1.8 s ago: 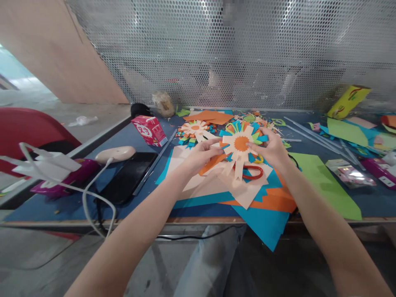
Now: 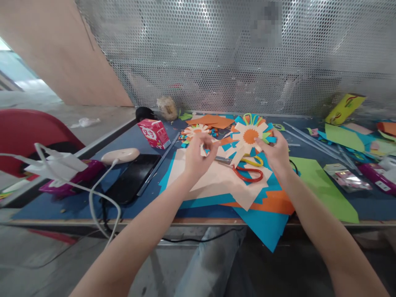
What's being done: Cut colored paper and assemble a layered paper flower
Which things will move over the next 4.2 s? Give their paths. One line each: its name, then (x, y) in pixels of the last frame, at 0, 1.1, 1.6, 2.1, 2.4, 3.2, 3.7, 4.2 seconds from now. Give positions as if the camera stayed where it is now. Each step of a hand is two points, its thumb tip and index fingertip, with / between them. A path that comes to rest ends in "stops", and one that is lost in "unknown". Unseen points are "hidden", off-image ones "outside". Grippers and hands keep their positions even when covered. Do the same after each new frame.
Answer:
layered paper flower: (251, 137) (243, 140) (226, 159) (221, 156) (219, 154) (221, 155) (221, 157) (211, 148)
long orange paper strip: (223, 142) hidden (217, 133) (209, 129) (205, 127) (212, 125) (211, 143) (198, 142)
red and yellow scissors: (245, 169) (245, 169) (245, 169) (243, 165) (249, 162) (252, 133) (251, 130) (256, 161)
left hand: (222, 146)/(215, 140) (218, 138)/(224, 146) (223, 148)/(217, 132) unknown
right hand: (254, 139)/(260, 135) (253, 154)/(248, 149) (243, 170)/(245, 154) (251, 169)/(248, 165) (259, 162)/(254, 160) (249, 140)/(257, 129) (249, 133)/(253, 125) (252, 157)/(262, 157)

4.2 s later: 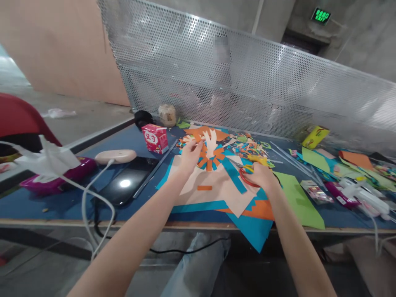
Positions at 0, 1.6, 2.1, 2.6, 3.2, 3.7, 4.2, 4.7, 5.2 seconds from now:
layered paper flower: (210, 158) hidden (218, 165) (218, 165) (217, 165) (216, 163) (221, 161) (244, 149) (244, 150)
long orange paper strip: (199, 151) hidden (207, 160) (207, 160) (207, 160) (206, 159) (208, 157) hidden hidden
yellow hot glue gun: (259, 160) (231, 145) (229, 146) (230, 146) (230, 148) (258, 149) (268, 168) stops
right hand: (244, 170)/(252, 170) (237, 159)/(240, 144) (238, 159)/(238, 144) (242, 160)/(239, 145) (242, 162)/(239, 147) (256, 156)/(264, 153) (241, 165)/(245, 149) (245, 155)/(246, 157) (245, 156)/(246, 154)

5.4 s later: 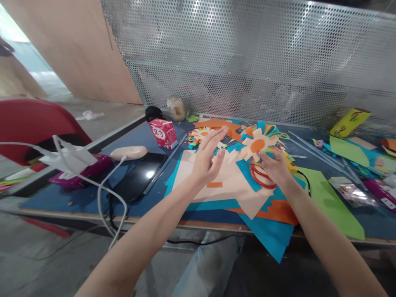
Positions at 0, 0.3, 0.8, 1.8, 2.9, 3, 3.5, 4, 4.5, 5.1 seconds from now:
layered paper flower: (258, 146) (257, 149) (265, 164) (253, 148) (250, 150) (250, 150) (249, 149) (248, 150) (245, 154) (252, 146)
left hand: (225, 150)/(232, 132) (235, 162)/(241, 139) (243, 173)/(248, 166) (238, 154)/(237, 145) (231, 148)/(231, 147) (229, 148)/(231, 146) (227, 145)/(226, 137) (229, 150)/(226, 141) (231, 148)/(228, 144) (218, 140)/(217, 133)
right hand: (258, 151)/(260, 151) (258, 156)/(257, 156) (266, 168)/(255, 158) (254, 155)/(258, 160) (252, 155)/(255, 157) (252, 155)/(255, 158) (252, 156)/(254, 157) (251, 156)/(257, 161) (250, 158)/(255, 160) (257, 155)/(262, 149)

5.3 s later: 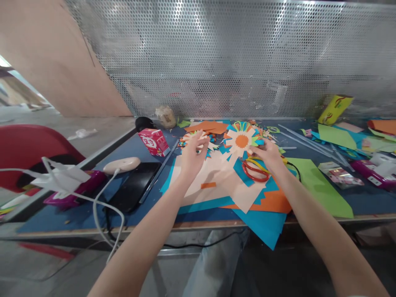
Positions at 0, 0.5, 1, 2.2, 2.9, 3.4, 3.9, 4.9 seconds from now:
layered paper flower: (241, 141) (241, 144) (225, 171) stops
left hand: (208, 144)/(204, 130) (210, 145)/(209, 138) (206, 142)/(207, 135) (210, 145)/(206, 137) (213, 150)/(208, 140) (224, 152)/(225, 145) (230, 159)/(235, 147) (216, 166)/(216, 155)
right hand: (249, 147)/(253, 142) (249, 148)/(252, 145) (248, 152)/(248, 153) (276, 151)/(285, 146) (249, 158)/(251, 153) (239, 160)/(234, 148) (237, 168)/(232, 163) (235, 171)/(232, 162)

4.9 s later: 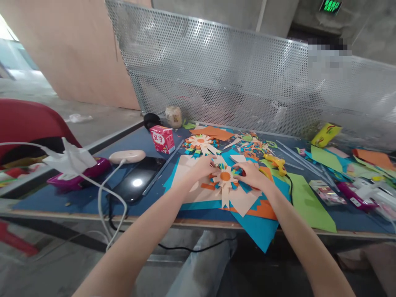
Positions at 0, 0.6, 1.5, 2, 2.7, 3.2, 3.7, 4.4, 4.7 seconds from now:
layered paper flower: (225, 176) (234, 156) (224, 146) (221, 144) (226, 144) (230, 145) (239, 144) (237, 146) (236, 147)
left hand: (218, 170)/(219, 160) (223, 151)/(224, 144) (219, 150)/(210, 147) (215, 149)/(208, 147) (219, 148)/(210, 148) (220, 148)/(214, 148) (221, 153)/(220, 144) (223, 156)/(220, 148) (224, 157)/(221, 150)
right hand: (235, 177)/(232, 169) (244, 153)/(248, 139) (235, 201)/(231, 197) (229, 198)/(228, 198) (267, 214)/(262, 219) (233, 152)/(237, 149) (242, 152)/(244, 150) (238, 155)/(241, 152) (238, 155)/(240, 152)

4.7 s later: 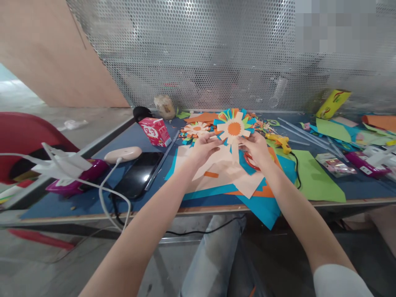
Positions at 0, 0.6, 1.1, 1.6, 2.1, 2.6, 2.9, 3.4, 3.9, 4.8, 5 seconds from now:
layered paper flower: (235, 129) (233, 129) (243, 122) (239, 125) (245, 122) (246, 118) (230, 136) (226, 136) (225, 134) (203, 120) (201, 120)
left hand: (222, 142)/(218, 134) (221, 140)/(217, 136) (218, 137)/(213, 127) (214, 136)/(211, 130) (224, 142)/(220, 134) (223, 143)/(224, 134) (225, 139)/(222, 138) (222, 139)/(220, 138) (222, 140)/(218, 138) (204, 126)/(202, 126) (203, 126)/(200, 128)
right hand: (237, 137)/(240, 134) (237, 138)/(240, 134) (244, 133)/(247, 131) (243, 134)/(246, 133) (250, 130)/(253, 128) (253, 130)/(254, 125) (242, 139)/(242, 131) (243, 134)/(243, 134) (249, 128)/(246, 131) (253, 156)/(260, 151) (255, 154)/(260, 147)

